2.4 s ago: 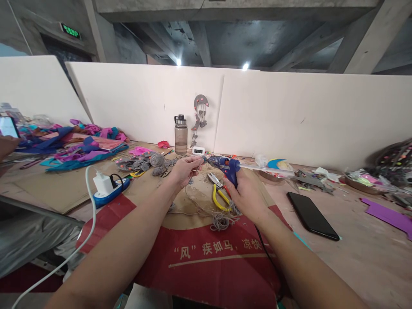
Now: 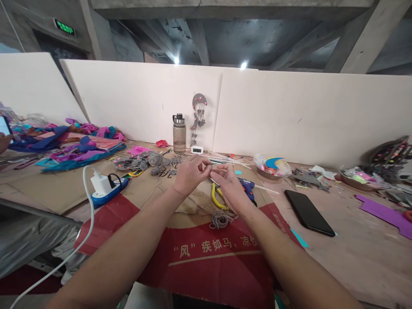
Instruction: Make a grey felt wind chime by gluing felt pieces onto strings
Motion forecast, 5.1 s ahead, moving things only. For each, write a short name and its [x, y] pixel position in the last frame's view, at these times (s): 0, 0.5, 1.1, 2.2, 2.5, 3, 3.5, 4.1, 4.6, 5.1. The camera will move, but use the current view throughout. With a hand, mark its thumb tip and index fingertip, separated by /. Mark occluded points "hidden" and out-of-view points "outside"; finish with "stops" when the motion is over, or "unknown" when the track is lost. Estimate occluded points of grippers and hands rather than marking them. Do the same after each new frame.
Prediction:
blue hot glue gun: [247, 186] [247, 186] [247, 186] [247, 186] [247, 186] [247, 186] [247, 186] hidden hidden [245, 158]
grey felt piece on string: [211, 166] [214, 167] [214, 166] [217, 175] [219, 178] [213, 175] [191, 157] [168, 143] [189, 149] [195, 153]
left hand: [208, 167]/[210, 165] [209, 166]/[210, 166] [213, 168]/[211, 169] [217, 174]/[216, 178] [217, 180]/[219, 179] [212, 176]/[213, 179] [191, 158]/[191, 159] [171, 145]/[167, 148] [191, 150]/[189, 152] [198, 153]/[195, 157]
right hand: [214, 172]/[221, 169] [214, 171]/[215, 173] [216, 168]/[219, 174] [219, 176]/[220, 177] [221, 180]/[221, 180] [218, 180]/[219, 173] [215, 180]/[210, 182] [222, 192]/[219, 198] unknown

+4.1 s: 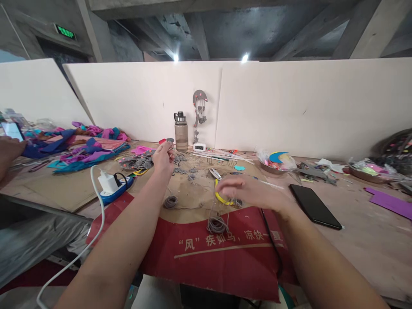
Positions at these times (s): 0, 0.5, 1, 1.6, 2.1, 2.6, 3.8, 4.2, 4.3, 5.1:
blue hot glue gun: hidden hidden [247, 153] [231, 160] [229, 161] [229, 162] [231, 160] [249, 160] [249, 169] [254, 181]
grey felt piece on string: [170, 141] [191, 146] [196, 150] [203, 152] [205, 153] [205, 154] [203, 152] [201, 151] [203, 153] [217, 162]
left hand: [173, 143]/[169, 147] [192, 147]/[191, 149] [199, 150]/[196, 154] [206, 154]/[203, 157] [208, 155]/[205, 160] [208, 155]/[205, 160] [205, 153]/[202, 159] [203, 153]/[200, 156] [204, 155]/[202, 157] [214, 163]/[214, 166]

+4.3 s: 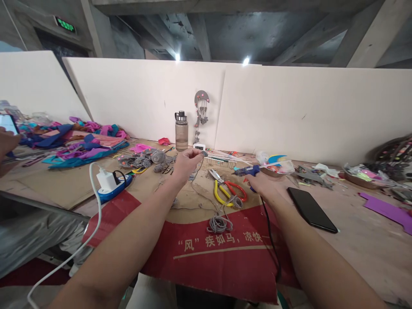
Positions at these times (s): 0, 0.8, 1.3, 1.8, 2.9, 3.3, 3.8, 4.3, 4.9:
blue hot glue gun: [249, 171] [257, 183] stops
grey felt piece on string: [205, 154] [218, 163] [218, 163] [220, 164] [222, 175] [222, 172] stops
left hand: [205, 155]/[203, 158] [215, 164]/[215, 167] [216, 164]/[217, 168] [218, 165]/[217, 169] [221, 176]/[221, 174] [223, 176]/[222, 172] [220, 172]/[222, 171] stops
right hand: [248, 176]/[249, 180] [219, 167]/[223, 169] [220, 165]/[222, 172] [221, 165]/[225, 170] [225, 176]/[225, 177] stops

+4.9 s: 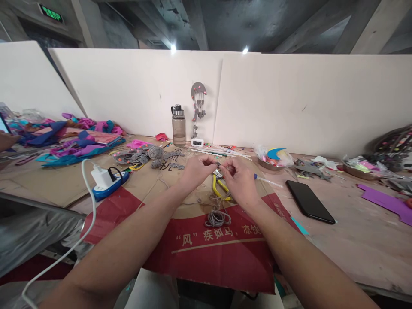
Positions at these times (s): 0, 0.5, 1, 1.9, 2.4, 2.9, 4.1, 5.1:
grey felt piece on string: [218, 164] [219, 164] [220, 165] [219, 167] [220, 167] [221, 171] [218, 167] [198, 146]
left hand: [217, 166]/[217, 167] [218, 165]/[216, 168] [220, 166]/[217, 168] [217, 168]/[217, 169] [219, 167]/[219, 169] [220, 172]/[221, 170] [217, 170]/[217, 170] [200, 146]/[198, 148]

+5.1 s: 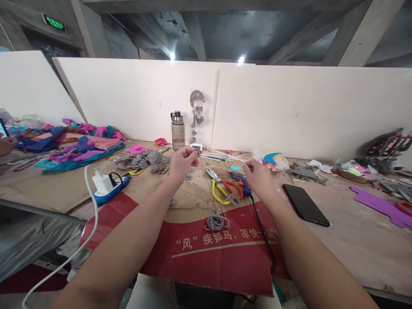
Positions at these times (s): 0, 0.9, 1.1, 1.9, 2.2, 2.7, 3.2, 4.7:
blue hot glue gun: [243, 182] [244, 153] [240, 153] [232, 158] [230, 158] [226, 159] [226, 160] [237, 171]
left hand: [200, 151]/[197, 153] [201, 153]/[199, 154] [202, 154]/[199, 156] [200, 153]/[198, 154] [201, 153]/[200, 155] [204, 154]/[203, 155] [205, 154]/[203, 156] [205, 160]/[203, 160]
right hand: [244, 167]/[243, 171] [239, 165]/[239, 163] [234, 165]/[235, 162] [230, 169]/[231, 171] [227, 169]/[228, 170] [225, 171]/[224, 161] [224, 171]/[223, 164] [236, 168]/[240, 170]

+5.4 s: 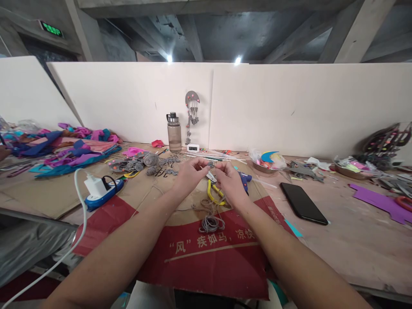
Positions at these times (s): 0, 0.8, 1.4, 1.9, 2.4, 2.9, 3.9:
grey felt piece on string: [211, 166] [212, 168] [211, 170] [210, 166] [212, 167] [214, 171] [197, 152]
left hand: [210, 168]/[210, 167] [210, 172]/[211, 171] [208, 172]/[208, 174] [209, 168]/[207, 171] [212, 169]/[210, 172] [214, 173]/[213, 173] [197, 155]/[196, 157]
right hand: [215, 169]/[217, 168] [217, 168]/[217, 167] [215, 172]/[214, 171] [212, 170]/[215, 175] [213, 169]/[215, 172] [215, 173]/[217, 175] [225, 167]/[220, 171]

